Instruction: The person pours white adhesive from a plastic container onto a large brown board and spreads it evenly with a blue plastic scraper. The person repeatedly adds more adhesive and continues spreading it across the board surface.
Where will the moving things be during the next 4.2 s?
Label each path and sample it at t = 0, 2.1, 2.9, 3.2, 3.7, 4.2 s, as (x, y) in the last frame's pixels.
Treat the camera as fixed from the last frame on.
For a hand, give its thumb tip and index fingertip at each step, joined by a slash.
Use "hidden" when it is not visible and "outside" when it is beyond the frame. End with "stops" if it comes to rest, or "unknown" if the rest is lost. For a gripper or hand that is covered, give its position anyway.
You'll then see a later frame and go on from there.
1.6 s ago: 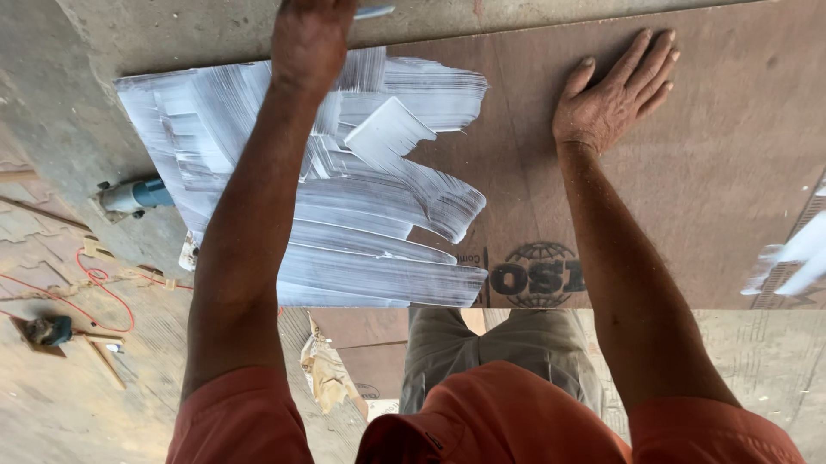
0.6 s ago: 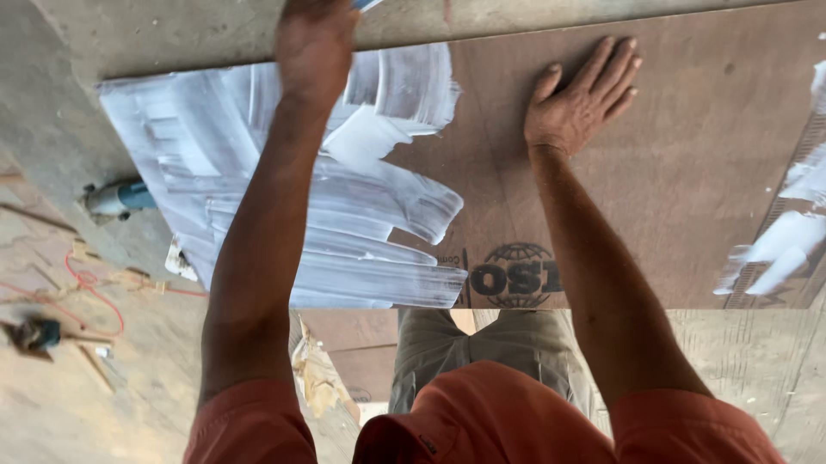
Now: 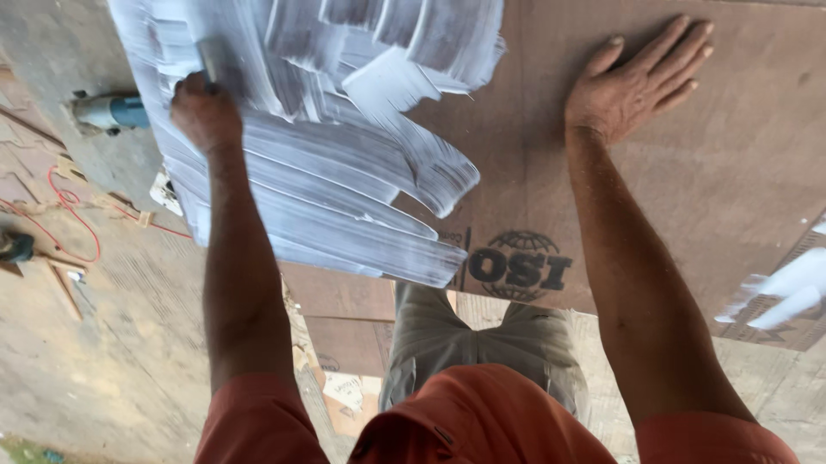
blue plastic scraper: (212, 62) hidden (359, 225) (416, 275) (349, 264) (308, 274)
left hand: (221, 73)/(218, 80) (225, 163)/(226, 154) (355, 254)/(356, 242) (414, 288)/(414, 274) (353, 270)/(352, 267) (305, 265)/(301, 267)
right hand: (622, 39)/(687, 19) (667, 135)/(716, 105) (650, 118)/(693, 82) (659, 113)/(706, 76) (685, 101)/(735, 65) (683, 109)/(735, 72)

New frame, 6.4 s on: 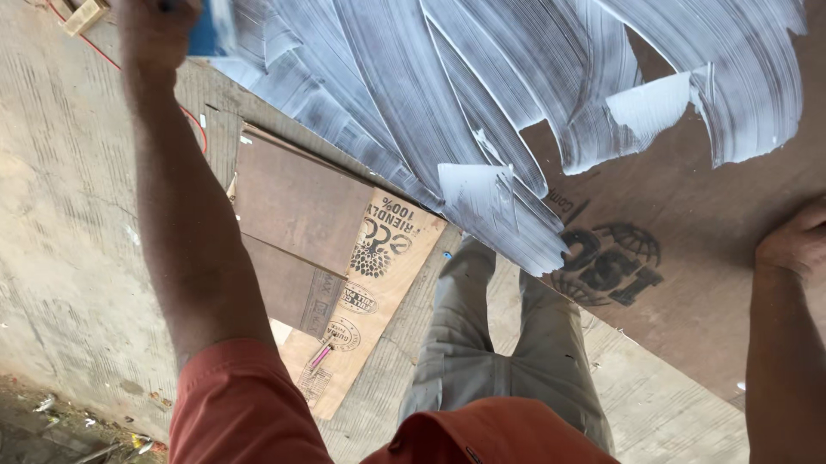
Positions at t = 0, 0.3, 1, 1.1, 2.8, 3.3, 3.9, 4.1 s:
blue plastic scraper: (209, 28) (170, 64) (480, 175) (574, 249) (687, 182) (436, 64) (578, 243) (392, 57)
left hand: (182, 4)/(176, 0) (149, 22)/(144, 33) (478, 195)/(472, 198) (559, 274)/(559, 270) (654, 202)/(656, 188) (424, 69)/(422, 62) (563, 219)/(566, 209) (381, 71)/(380, 56)

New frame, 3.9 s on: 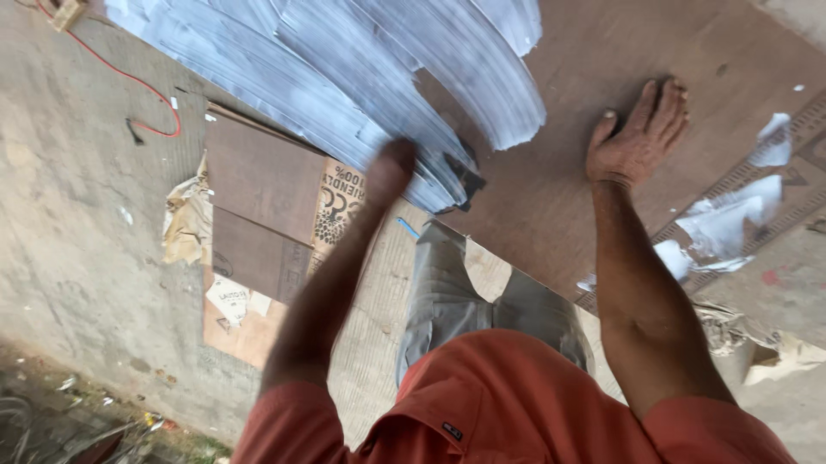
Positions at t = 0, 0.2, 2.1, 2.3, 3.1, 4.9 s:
blue plastic scraper: (432, 165) (241, 2) hidden (687, 215) (709, 256) (436, 253)
left hand: (415, 143)/(418, 134) (232, 14)/(231, 2) (711, 128)/(712, 122) (680, 204)/(676, 200) (695, 249)/(701, 247) (441, 272)/(440, 269)
right hand: (615, 109)/(656, 81) (620, 113)/(659, 87) (635, 319)/(637, 315) (593, 324)/(580, 307) (608, 340)/(592, 304) outside

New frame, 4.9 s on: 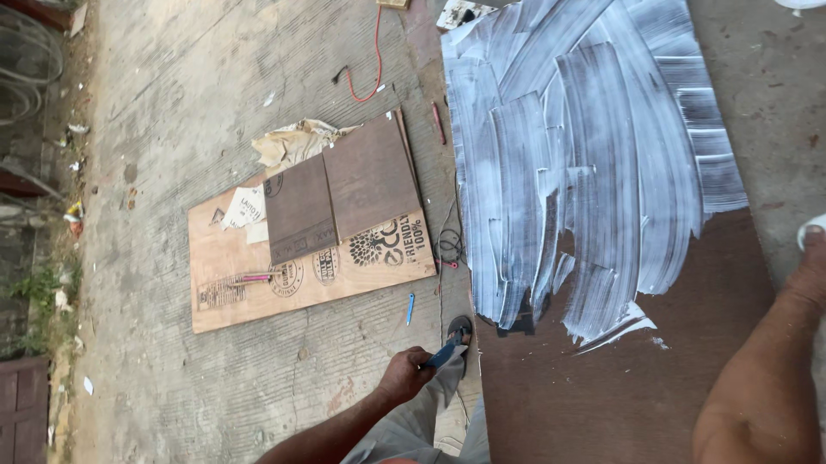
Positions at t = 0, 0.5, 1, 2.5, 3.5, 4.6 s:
blue plastic scraper: (443, 353) (449, 332) (474, 341) (369, 303) (385, 317) (400, 325)
white plastic adhesive container: (813, 233) outside outside (616, 380) (642, 415) (708, 457)
left hand: (431, 369)/(432, 366) (446, 348)/(445, 341) (463, 351)/(468, 348) (369, 313)/(375, 306) (383, 333)/(387, 328) (397, 339)/(403, 332)
right hand: (811, 208)/(821, 197) (771, 334)/outside outside (593, 397)/(647, 348) (623, 430)/(708, 409) (706, 462)/outside

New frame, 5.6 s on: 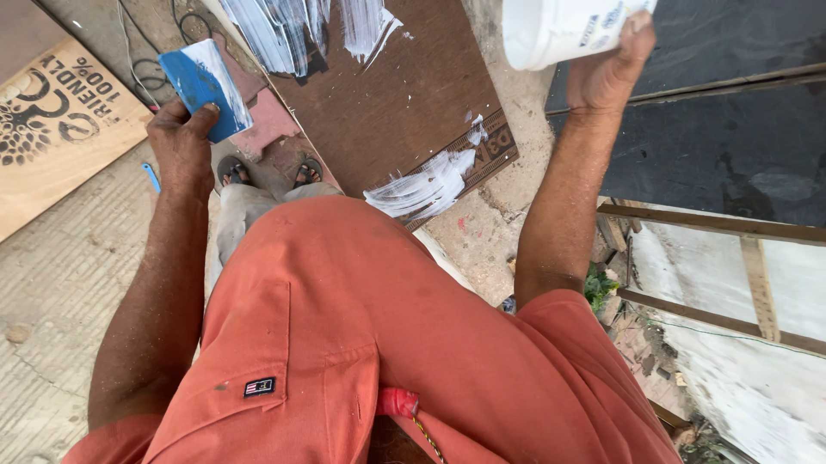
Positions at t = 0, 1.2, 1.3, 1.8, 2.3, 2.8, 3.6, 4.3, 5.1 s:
white plastic adhesive container: (573, 26) (494, 27) (491, 27) (482, 31) (463, 36) (418, 35) (431, 31) (440, 33) (448, 33)
right hand: (628, 32)/outside (500, 36)/outside (496, 39)/outside (487, 46)/outside (477, 38)/outside (422, 52)/(467, 9) (430, 53)/outside (440, 49)/(481, 3) (449, 45)/(492, 4)

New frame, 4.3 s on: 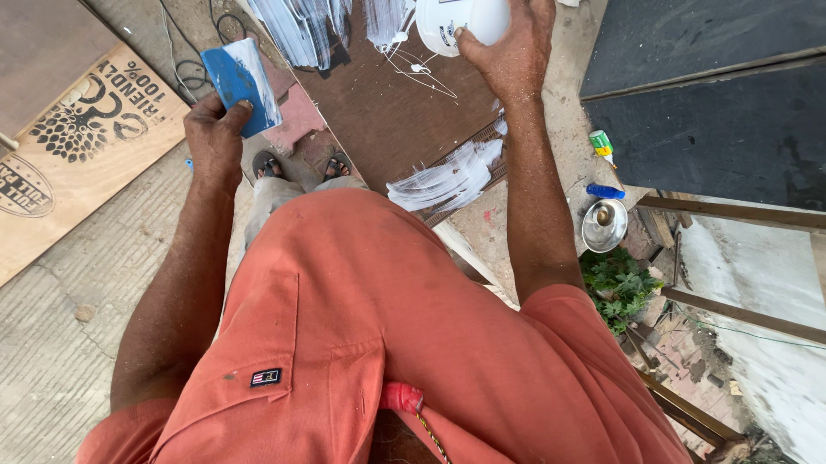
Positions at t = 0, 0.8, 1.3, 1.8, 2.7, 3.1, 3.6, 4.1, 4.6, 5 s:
blue plastic scraper: (241, 88) (244, 89) (244, 88) (244, 90) (243, 86) (243, 85) (268, 70) (329, 18) outside (534, 31)
white plastic adhesive container: (462, 22) (470, 22) (479, 19) (482, 20) (489, 17) (494, 17) (530, 25) (590, 35) (623, 72) (604, 67)
left hand: (246, 105)/(250, 96) (248, 105)/(251, 98) (248, 105)/(250, 94) (248, 105)/(250, 96) (246, 104)/(249, 94) (249, 102)/(250, 90) (268, 88)/(270, 78) (308, 31)/(307, 13) outside (519, 34)/(517, 16)
right hand: (463, 38)/outside (471, 34)/outside (481, 26)/outside (484, 25)/outside (493, 19)/outside (501, 19)/outside (547, 20)/outside (637, 36)/outside (679, 91)/(692, 41) (650, 87)/(669, 30)

